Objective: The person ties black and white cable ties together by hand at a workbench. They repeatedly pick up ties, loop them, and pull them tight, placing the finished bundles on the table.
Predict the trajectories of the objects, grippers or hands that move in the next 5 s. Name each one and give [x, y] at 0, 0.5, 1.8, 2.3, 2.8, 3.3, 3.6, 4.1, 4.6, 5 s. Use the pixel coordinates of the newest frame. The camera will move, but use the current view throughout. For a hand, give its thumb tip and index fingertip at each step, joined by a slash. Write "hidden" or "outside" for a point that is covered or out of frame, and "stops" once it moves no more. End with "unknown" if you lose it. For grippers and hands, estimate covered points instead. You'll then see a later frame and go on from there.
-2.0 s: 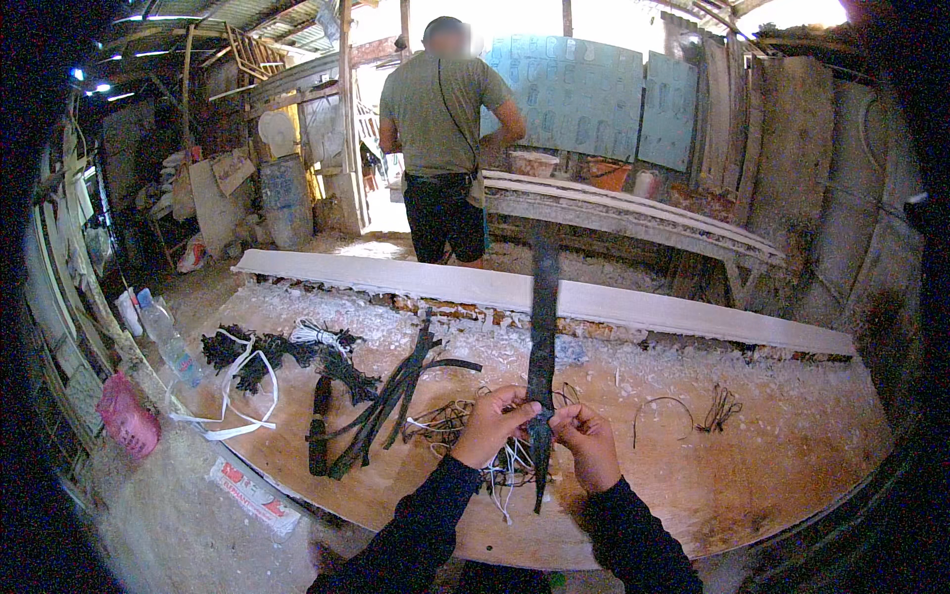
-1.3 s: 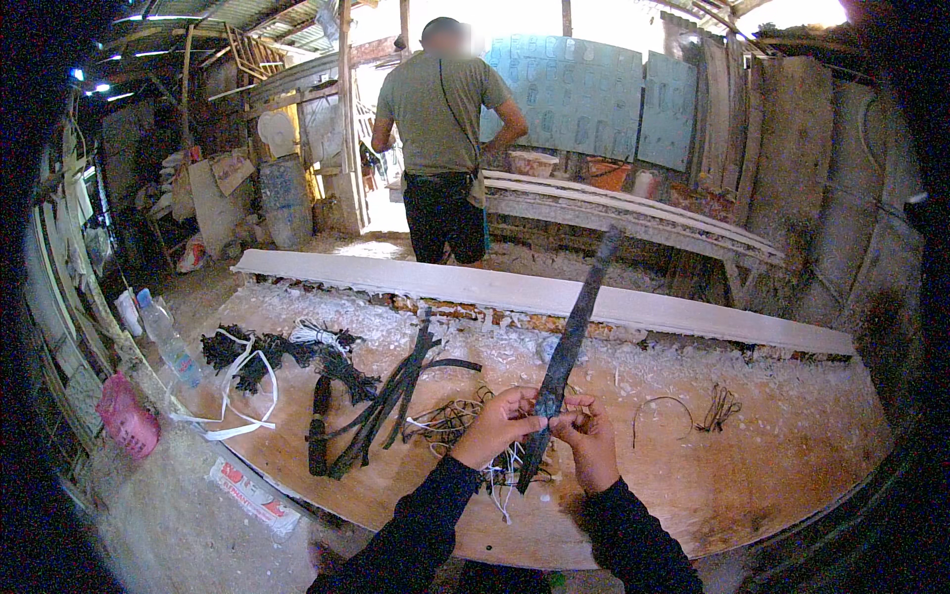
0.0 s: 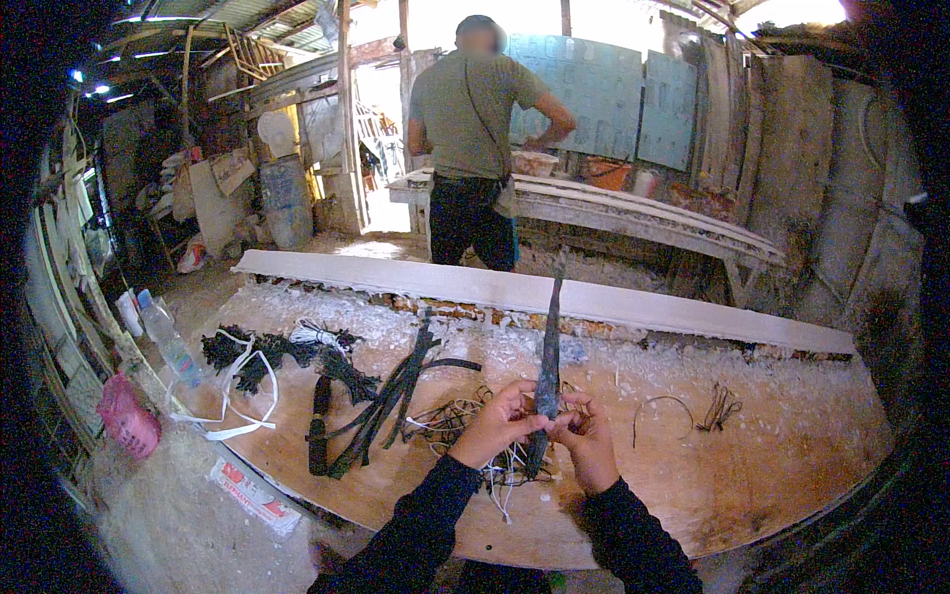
wide black plastic strip: [549, 379] [545, 391] [535, 391] [543, 389] [559, 402] [564, 409] stops
left hand: [546, 417]/[545, 391] [544, 421]/[547, 403] [538, 405]/[538, 392] [545, 419]/[545, 393] [553, 438]/[553, 419] [557, 443]/[551, 434] [560, 441]/[550, 435] [566, 442]/[559, 437] [565, 446]/[547, 440] [566, 452]/[553, 447]
right hand: [549, 427]/[565, 399] [554, 422]/[568, 400] [550, 422]/[563, 404] [556, 423]/[568, 406] [559, 451]/[570, 429] [568, 441]/[568, 448] [572, 437]/[572, 447] [571, 441]/[574, 447] [571, 446]/[571, 450] [571, 454]/[573, 453]

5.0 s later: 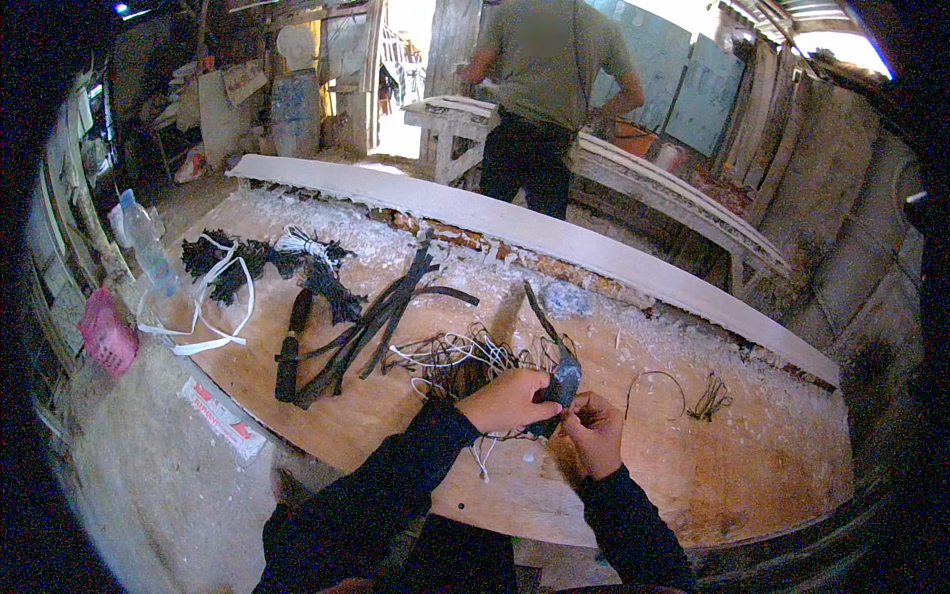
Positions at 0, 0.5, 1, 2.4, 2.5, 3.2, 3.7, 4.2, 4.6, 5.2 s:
wide black plastic strip: [567, 368] [577, 368] [541, 341] [350, 262] [388, 263] [543, 335] [551, 351] stops
short thin black strip: hidden hidden [563, 401] [618, 368] [603, 378] hidden hidden hidden hidden hidden
left hand: [558, 412]/[544, 403] [568, 407]/[554, 404] [543, 378]/[550, 373] [370, 273]/[369, 260] [414, 283]/[418, 271] [547, 403]/[552, 386] [550, 412]/[555, 397] [554, 412]/[557, 400] [554, 417]/[560, 404] [559, 411]/[553, 411]
right hand: [563, 415]/[566, 415] [574, 413]/[578, 420] [566, 415]/[568, 414] [632, 386]/[635, 395] [614, 394]/[616, 403] [569, 405]/[566, 404] [561, 412]/[565, 405] [566, 412]/[573, 412] stops

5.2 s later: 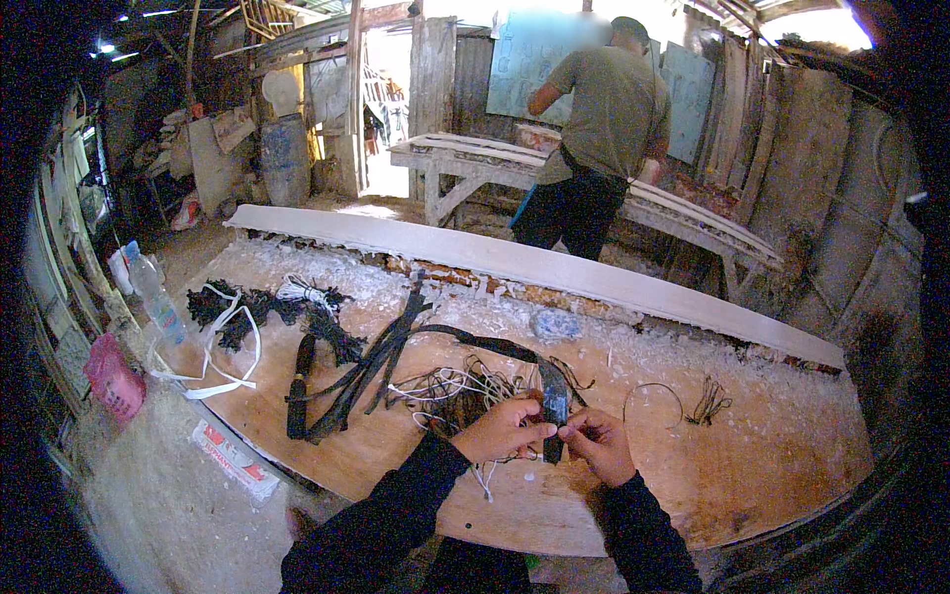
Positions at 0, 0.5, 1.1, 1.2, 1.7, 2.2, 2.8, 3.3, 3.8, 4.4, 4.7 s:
wide black plastic strip: [548, 374] [463, 325] [374, 326] [367, 328] [322, 327] [485, 329] [530, 386] [539, 385] [530, 372] [369, 348] [357, 338]
long thin black strip: hidden [539, 387] [544, 392] [566, 405] [571, 418] [551, 435] stops
left hand: [554, 430]/[549, 431] [440, 344]/[456, 316] [362, 327]/[335, 309] [351, 328]/[329, 315] [339, 330]/[297, 319] [497, 380]/[488, 381] [539, 435]/[530, 430] [544, 437]/[543, 425] [513, 402]/[527, 390] [376, 354]/[367, 345] [378, 352]/[367, 351]
right hand: [563, 435]/[564, 436] [568, 430]/[576, 427] [618, 418]/[628, 424] [619, 418]/[631, 423] [629, 421]/[644, 423] [596, 400]/[599, 396] [546, 436]/[546, 434] [552, 438]/[559, 438] [563, 426]/[566, 428] [612, 419]/[623, 421] [633, 413]/[645, 417]

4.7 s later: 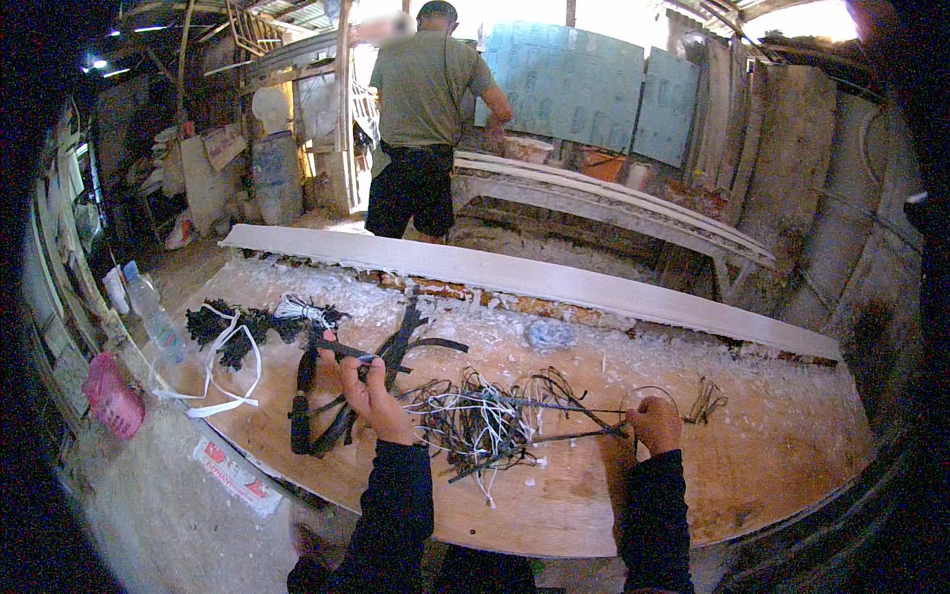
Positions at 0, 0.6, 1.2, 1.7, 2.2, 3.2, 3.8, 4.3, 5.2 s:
wide black plastic strip: [356, 353] [496, 379] [529, 379] [573, 377] [520, 376] [505, 377] [508, 376] [580, 384] [517, 326]
left hand: [377, 367]/[367, 366] [497, 411]/[504, 407] [449, 361]/[458, 352] [465, 373]/[468, 369] [408, 354]/[412, 348] [389, 348]/[393, 345] [394, 350]/[398, 344] [484, 393]/[492, 385] [548, 388]/[545, 395]
right hand: [629, 417]/[642, 419] [592, 415]/[613, 383] [607, 403]/[607, 424] [685, 379]/[674, 389] [628, 405]/[626, 392] [611, 409]/[611, 402] [625, 394]/[627, 396] [702, 379]/[696, 371] [572, 394]/[570, 396]

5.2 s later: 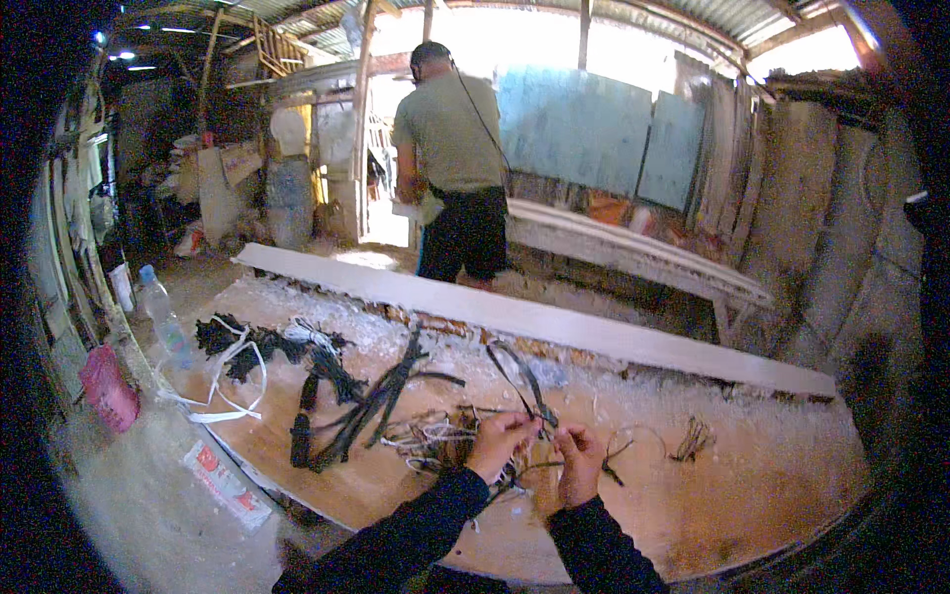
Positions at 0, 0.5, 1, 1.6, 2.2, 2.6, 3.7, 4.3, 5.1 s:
wide black plastic strip: [512, 364] [519, 369] [521, 364] [523, 362] [525, 362] [529, 362] [506, 375] [495, 379] [511, 376]
right hand: [560, 429]/[559, 431] [551, 432]/[550, 434] [548, 437]/[549, 437] [550, 438]/[550, 432] [548, 440]/[549, 431] [555, 441]/[552, 432] [544, 443]/[545, 438] [539, 448]/[537, 438] [548, 438]/[542, 434]

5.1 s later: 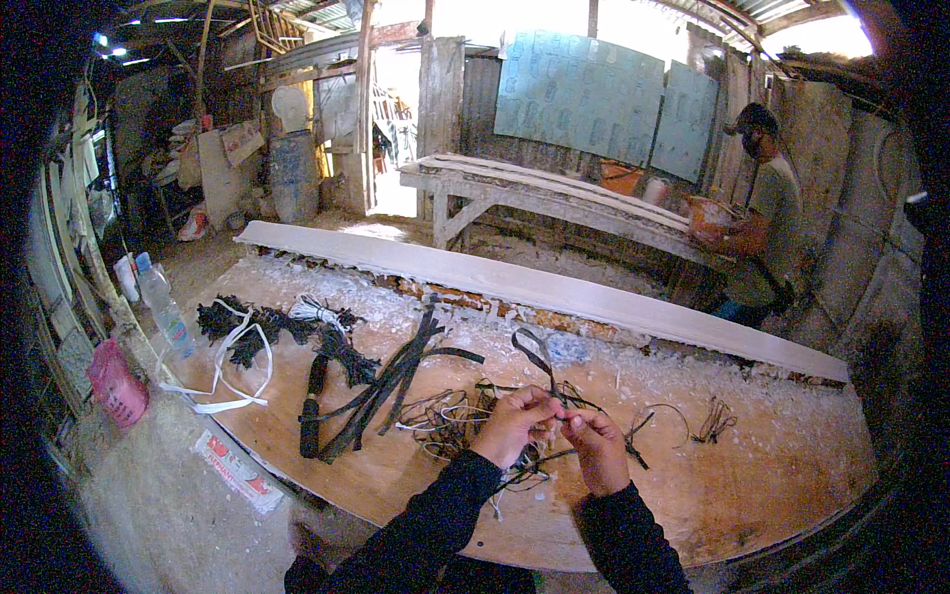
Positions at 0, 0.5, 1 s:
wide black plastic strip: [534, 353] [580, 379] [596, 396]

